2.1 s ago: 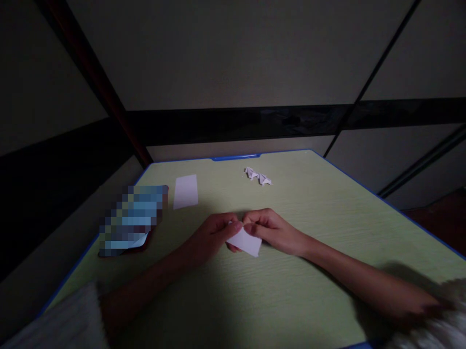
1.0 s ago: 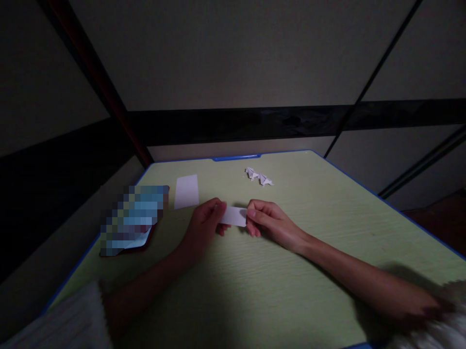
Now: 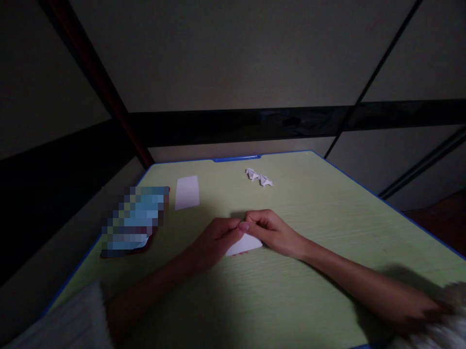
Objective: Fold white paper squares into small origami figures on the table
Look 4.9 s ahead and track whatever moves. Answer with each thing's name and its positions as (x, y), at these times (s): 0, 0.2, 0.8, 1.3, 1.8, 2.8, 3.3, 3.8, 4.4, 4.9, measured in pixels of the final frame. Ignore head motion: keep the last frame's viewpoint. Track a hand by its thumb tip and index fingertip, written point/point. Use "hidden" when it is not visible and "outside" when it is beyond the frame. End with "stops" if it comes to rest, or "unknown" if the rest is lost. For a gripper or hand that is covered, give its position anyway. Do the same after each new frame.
white creased paper sheet: (244, 243) (247, 242) (246, 225) (232, 226) (238, 233) (242, 225) (246, 232) (246, 235) (244, 228) (238, 212)
left hand: (247, 229)/(244, 247) (245, 230)/(240, 248) (238, 213)/(237, 227) (227, 207)/(225, 220) (239, 215)/(234, 227) (248, 236)/(241, 242) (252, 246)/(240, 246) (252, 246)/(242, 247) (241, 232)/(240, 237) (227, 206)/(220, 211)
right hand: (240, 225)/(257, 236) (244, 221)/(258, 233) (248, 207)/(260, 220) (244, 226)/(250, 234) (239, 227)/(247, 231) (242, 225)/(250, 230) (243, 237)/(253, 237) (244, 236)/(251, 238) (246, 222)/(252, 230) (245, 220)/(250, 221)

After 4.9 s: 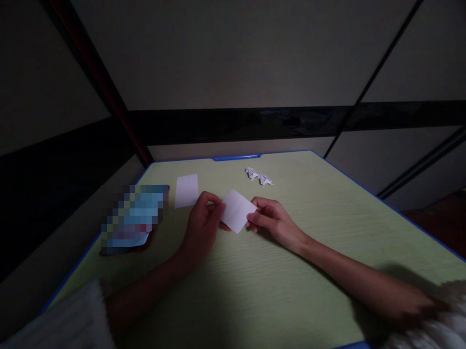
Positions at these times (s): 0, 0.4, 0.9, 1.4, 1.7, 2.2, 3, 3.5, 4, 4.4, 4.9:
white creased paper sheet: (237, 210) (239, 219) (237, 220) (243, 217) (244, 227) (242, 226) (236, 213) (235, 217) (237, 216) (244, 220) (242, 222)
left hand: (227, 204)/(220, 208) (240, 217)/(234, 219) (235, 212)/(231, 220) (243, 218)/(239, 224) (245, 220)/(244, 232) (241, 218)/(243, 228) (230, 203)/(232, 211) (233, 209)/(232, 209) (231, 214)/(226, 204) (242, 222)/(241, 232) (252, 232)/(240, 245)
right hand: (244, 217)/(250, 219) (241, 219)/(247, 226) (239, 222)/(240, 227) (245, 211)/(256, 219) (242, 220)/(249, 223) (243, 218)/(248, 220) (243, 216)/(251, 220) (245, 220)/(252, 222) (245, 218)/(252, 222) (241, 225)/(250, 226) (243, 255)/(255, 239)

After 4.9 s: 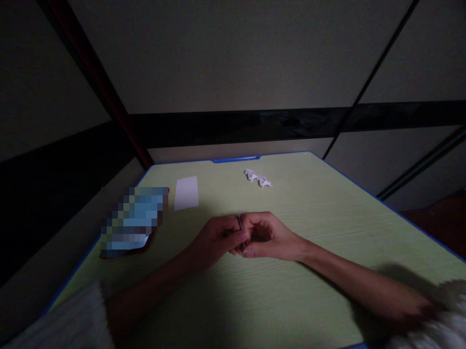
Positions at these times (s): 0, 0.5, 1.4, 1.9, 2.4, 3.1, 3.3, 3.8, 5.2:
white creased paper sheet: (240, 224) (241, 225) (241, 235) (240, 227) (243, 222) (228, 210) (227, 216) (243, 255) (244, 224)
left hand: (251, 235)/(239, 247) (249, 236)/(237, 248) (247, 237)/(237, 251) (251, 248)/(238, 239) (249, 242)/(241, 242) (204, 195)/(199, 198) (204, 195)/(201, 197) (235, 221)/(232, 221) (223, 201)/(230, 208)
right hand: (241, 258)/(253, 241) (242, 256)/(254, 242) (245, 250)/(252, 243) (243, 230)/(250, 238) (242, 241)/(254, 235) (251, 208)/(257, 211) (249, 210)/(255, 214) (236, 233)/(244, 232) (243, 214)/(246, 215)

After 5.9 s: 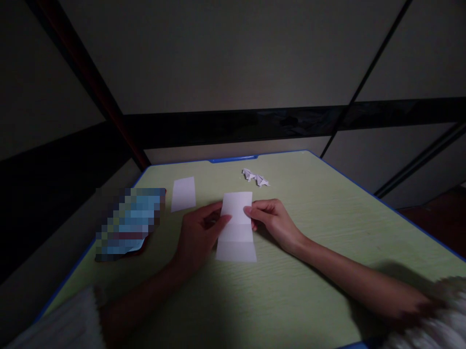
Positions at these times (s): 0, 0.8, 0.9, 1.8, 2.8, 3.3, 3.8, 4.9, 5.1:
white creased paper sheet: (237, 227) (242, 233) (240, 233) (240, 232) (240, 227) (242, 234) (243, 239) (245, 243) (248, 246)
left hand: (231, 217)/(231, 205) (227, 221)/(244, 212) (228, 220)/(243, 210) (233, 222)/(234, 203) (236, 220)/(238, 215) (238, 223)/(239, 219) (237, 226)/(240, 222) (239, 228)/(240, 227) (245, 228)/(245, 231)
right hand: (243, 208)/(252, 226) (247, 208)/(251, 210) (251, 206)/(249, 213) (245, 209)/(249, 214) (241, 218)/(248, 217) (247, 206)/(255, 203) (248, 206)/(249, 202) (248, 205)/(249, 207) (247, 206)/(248, 208)

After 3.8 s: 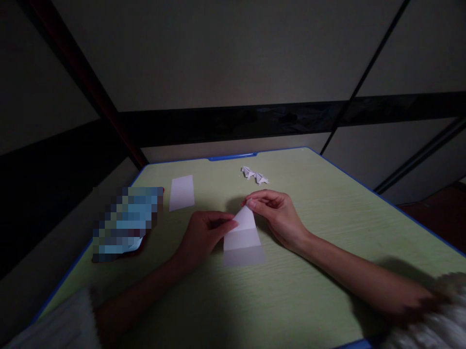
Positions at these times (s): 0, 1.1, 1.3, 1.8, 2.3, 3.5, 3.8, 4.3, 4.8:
white creased paper sheet: (242, 238) (245, 241) (247, 245) (236, 251) (234, 251) (236, 238) (237, 233) stops
left hand: (237, 224)/(239, 220) (238, 226)/(239, 225) (245, 227)/(245, 229) (248, 225)/(245, 239) (245, 222)/(244, 233) (243, 229)/(240, 234) (238, 222)/(234, 235) (234, 218)/(230, 231) (233, 220)/(228, 229)
right hand: (248, 204)/(248, 200) (247, 203)/(248, 205) (246, 204)/(247, 206) (243, 210)/(247, 207) (239, 215)/(244, 216) (239, 212)/(247, 213) (244, 208)/(252, 212) (247, 205)/(256, 211) (246, 207)/(256, 211)

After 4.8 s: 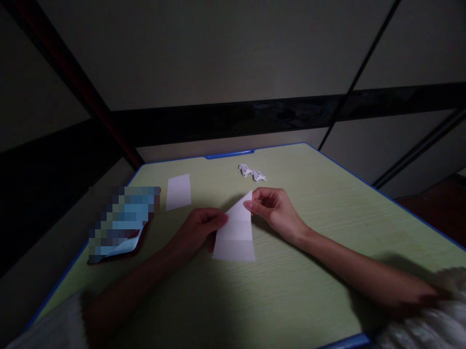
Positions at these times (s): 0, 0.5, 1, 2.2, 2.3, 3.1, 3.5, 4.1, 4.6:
white creased paper sheet: (235, 231) (237, 233) (233, 242) (235, 251) stops
left hand: (230, 218)/(226, 228) (233, 220)/(226, 234) (238, 224)/(234, 234) (237, 229)/(234, 240) (237, 229)/(234, 240) (240, 231)/(232, 244) (240, 233)/(230, 245) (240, 232)/(229, 243) (243, 228)/(236, 241)
right hand: (242, 205)/(254, 209) (240, 206)/(249, 207) (236, 214)/(247, 213) (237, 206)/(241, 213) (237, 207)/(241, 214) (238, 210)/(245, 214) (242, 203)/(247, 215) (237, 206)/(248, 220) (237, 205)/(248, 218)

